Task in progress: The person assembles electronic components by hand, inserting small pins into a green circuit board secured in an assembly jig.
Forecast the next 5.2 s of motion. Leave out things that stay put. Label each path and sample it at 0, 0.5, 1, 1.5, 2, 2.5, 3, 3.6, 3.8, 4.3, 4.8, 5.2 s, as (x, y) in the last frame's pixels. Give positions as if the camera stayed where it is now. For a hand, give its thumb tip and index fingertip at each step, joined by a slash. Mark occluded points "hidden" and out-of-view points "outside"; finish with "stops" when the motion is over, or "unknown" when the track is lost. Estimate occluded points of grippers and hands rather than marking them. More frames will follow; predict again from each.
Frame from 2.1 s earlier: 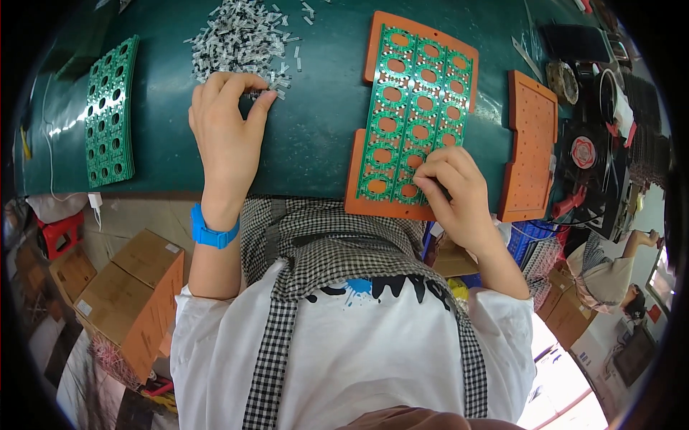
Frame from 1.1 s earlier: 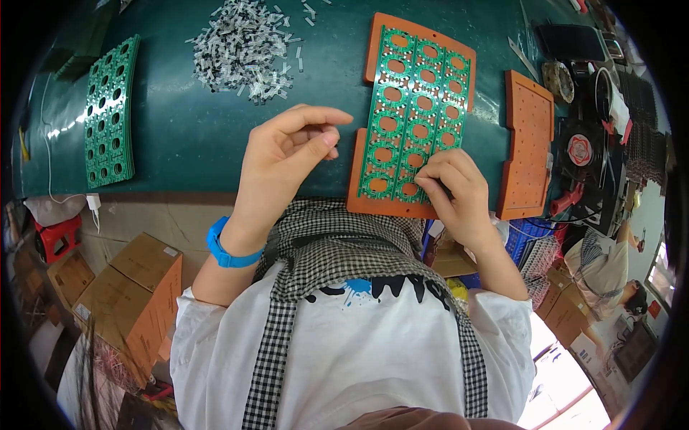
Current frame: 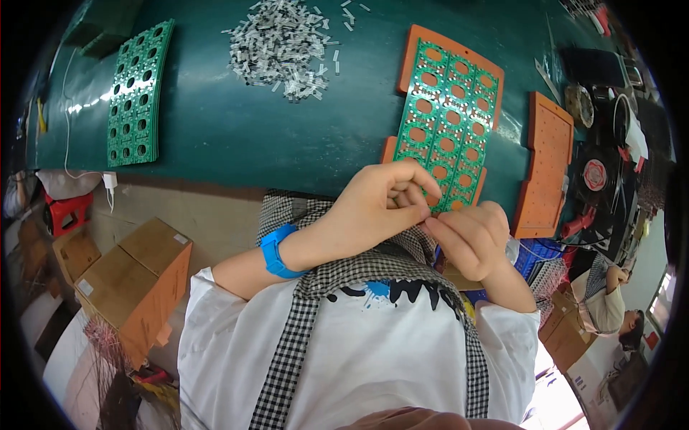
left hand: (424, 213)/(435, 194) (306, 90)/(299, 84) (343, 110)/(355, 100) (405, 163)/(412, 134) (312, 95)/(302, 77) (306, 87)/(304, 83) (350, 110)/(357, 93) (408, 167)/(417, 131) (388, 163)/(398, 128) (341, 110)/(343, 101) (401, 126)/(398, 104) (341, 82)/(330, 62)
right hand: (431, 230)/(430, 220) (448, 165)/(455, 162) (446, 163)/(454, 157) (426, 182)/(435, 164) (465, 139)/(465, 134) (456, 137)/(461, 131) (455, 140)/(461, 134) (423, 177)/(421, 159) (444, 147)/(446, 139) (459, 109)/(463, 104) (432, 150)/(435, 122) (472, 92)/(474, 89)

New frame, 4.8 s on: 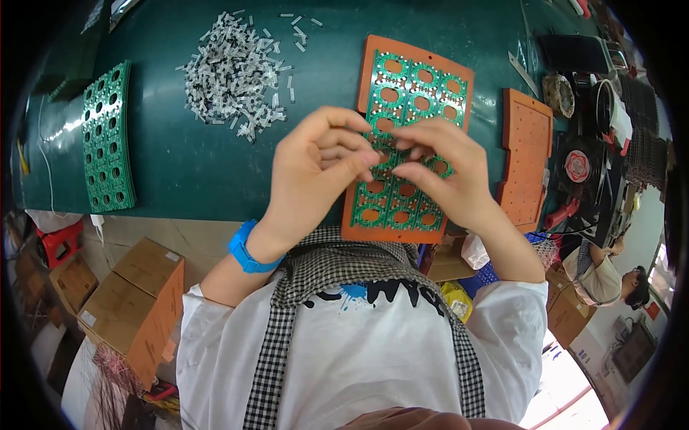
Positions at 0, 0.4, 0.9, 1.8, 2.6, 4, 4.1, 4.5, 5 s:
left hand: (365, 149)/(360, 125) (302, 105)/(288, 87) (298, 101)/(300, 94) (339, 119)/(351, 107) (345, 122)/(350, 112) (291, 79)/(286, 73) (292, 76)/(287, 71) (328, 104)/(328, 94) (383, 144)/(381, 104)
right hand: (400, 168)/(401, 141) (442, 99)/(444, 95) (434, 98)/(439, 93) (437, 96)/(441, 93) (431, 99)/(437, 94) (437, 66)/(439, 65) (436, 66)/(438, 64) (434, 70)/(437, 65) (395, 157)/(391, 130)

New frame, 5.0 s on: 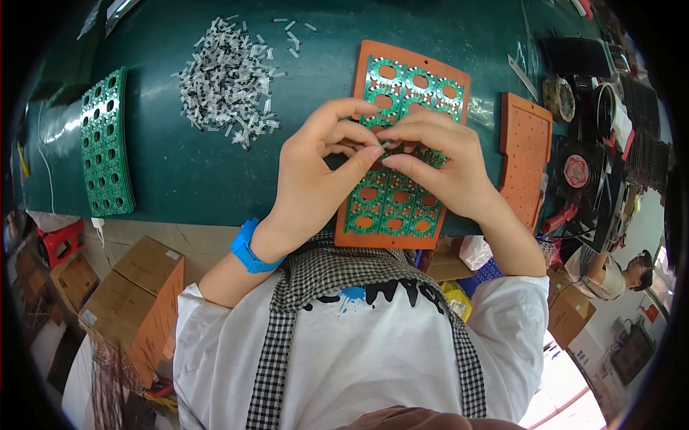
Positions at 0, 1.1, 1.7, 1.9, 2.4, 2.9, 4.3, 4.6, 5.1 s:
small handful of gray pins: hidden (273, 116) (328, 133) (348, 142) (349, 148) (327, 140) (395, 217) (393, 216) (397, 211)
left hand: (375, 151)/(373, 111) (264, 120)/(261, 112) (319, 138)/(318, 107) (340, 147)/(345, 123) (343, 151)/(346, 136) (320, 144)/(323, 133) (386, 214)/(404, 183) (388, 214)/(405, 182) (392, 212)/(410, 190)
right hand: (388, 164)/(384, 137) (460, 80)/(462, 78) (459, 91)/(458, 77) (438, 112)/(439, 92) (440, 119)/(437, 112) (458, 106)/(460, 102) (397, 217)/(399, 205) (398, 216)/(402, 208) (405, 207)/(409, 199)

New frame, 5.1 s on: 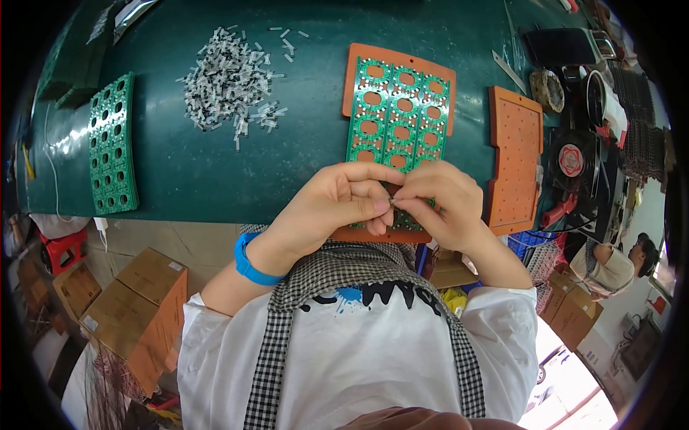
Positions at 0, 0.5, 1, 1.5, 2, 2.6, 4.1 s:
small handful of gray pins: (391, 202) (387, 185) (388, 186) (325, 158) (340, 166) hidden (385, 224)
left hand: (385, 202)/(402, 182) (383, 193)/(381, 192) (376, 193)/(375, 190) (319, 153)/(330, 146) (340, 163)/(342, 131) (372, 196)/(383, 158) (380, 211)/(386, 187)
right hand: (399, 199)/(401, 190) (399, 186)/(398, 180) (410, 174)/(414, 169) (442, 126)/(445, 122) (440, 134)/(443, 126) (416, 179)/(413, 171) (397, 230)/(396, 217)

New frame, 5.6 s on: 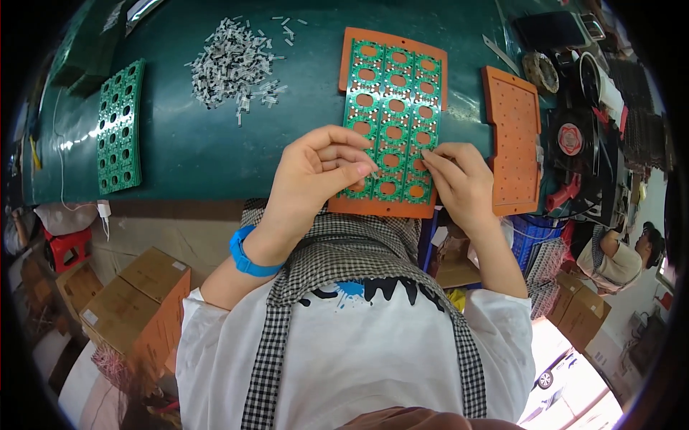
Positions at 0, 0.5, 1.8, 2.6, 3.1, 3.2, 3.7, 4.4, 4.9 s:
orange jig with green circuit board: (394, 119) (394, 119) (394, 119) (394, 121) (486, 149) (464, 157) (391, 139) stops
small handful of gray pins: hidden hidden hidden hidden hidden hidden hidden (279, 98) (307, 99)
left hand: (364, 165)/(364, 142) (383, 177)/(383, 151) (234, 97)/(232, 89) (234, 94)/(235, 87) (237, 100)/(236, 93) (257, 107)/(254, 99) (321, 110)/(322, 92) (279, 105)/(272, 94) (302, 104)/(296, 106)
right hand: (428, 166)/(429, 152) (418, 180)/(420, 176) (424, 181)/(429, 175) (409, 211)/(392, 213) (569, 145)/(548, 133) (529, 91)/(509, 93) (355, 112)/(359, 83) (387, 59)/(389, 59) (388, 64)/(388, 62)

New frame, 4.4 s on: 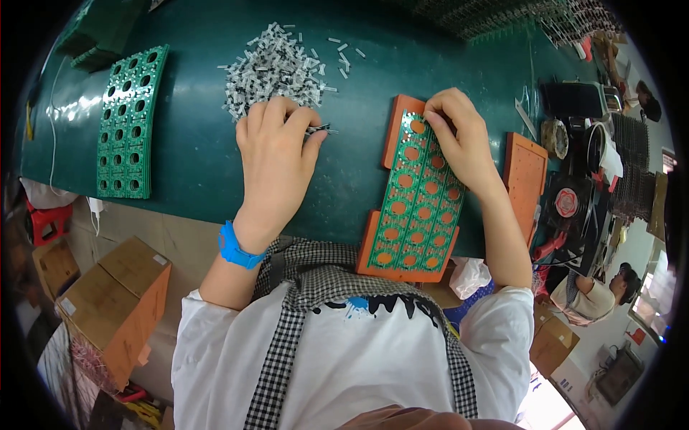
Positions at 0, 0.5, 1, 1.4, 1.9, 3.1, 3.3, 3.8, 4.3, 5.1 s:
small handful of gray pins: (321, 129) (356, 143) (380, 164) (369, 152) (383, 179) (344, 169) (348, 172) (353, 176) (362, 181) (354, 169)
left hand: (319, 136)/(315, 123) (351, 147)/(343, 146) (375, 169)/(372, 162) (362, 154)/(364, 147) (371, 172)/(374, 167) (368, 170)/(373, 165) (370, 173)/(377, 166) (375, 180)/(380, 158) (382, 184)/(387, 163) (371, 167)/(378, 153)
right hand: (433, 113)/(434, 112) (432, 118)/(433, 116) (393, 163)/(387, 155) (386, 154)/(387, 149) (404, 168)/(406, 162) (422, 140)/(428, 136) (424, 140)/(431, 136) (422, 146)/(427, 141) (409, 180)/(412, 172) (419, 168)/(423, 163)

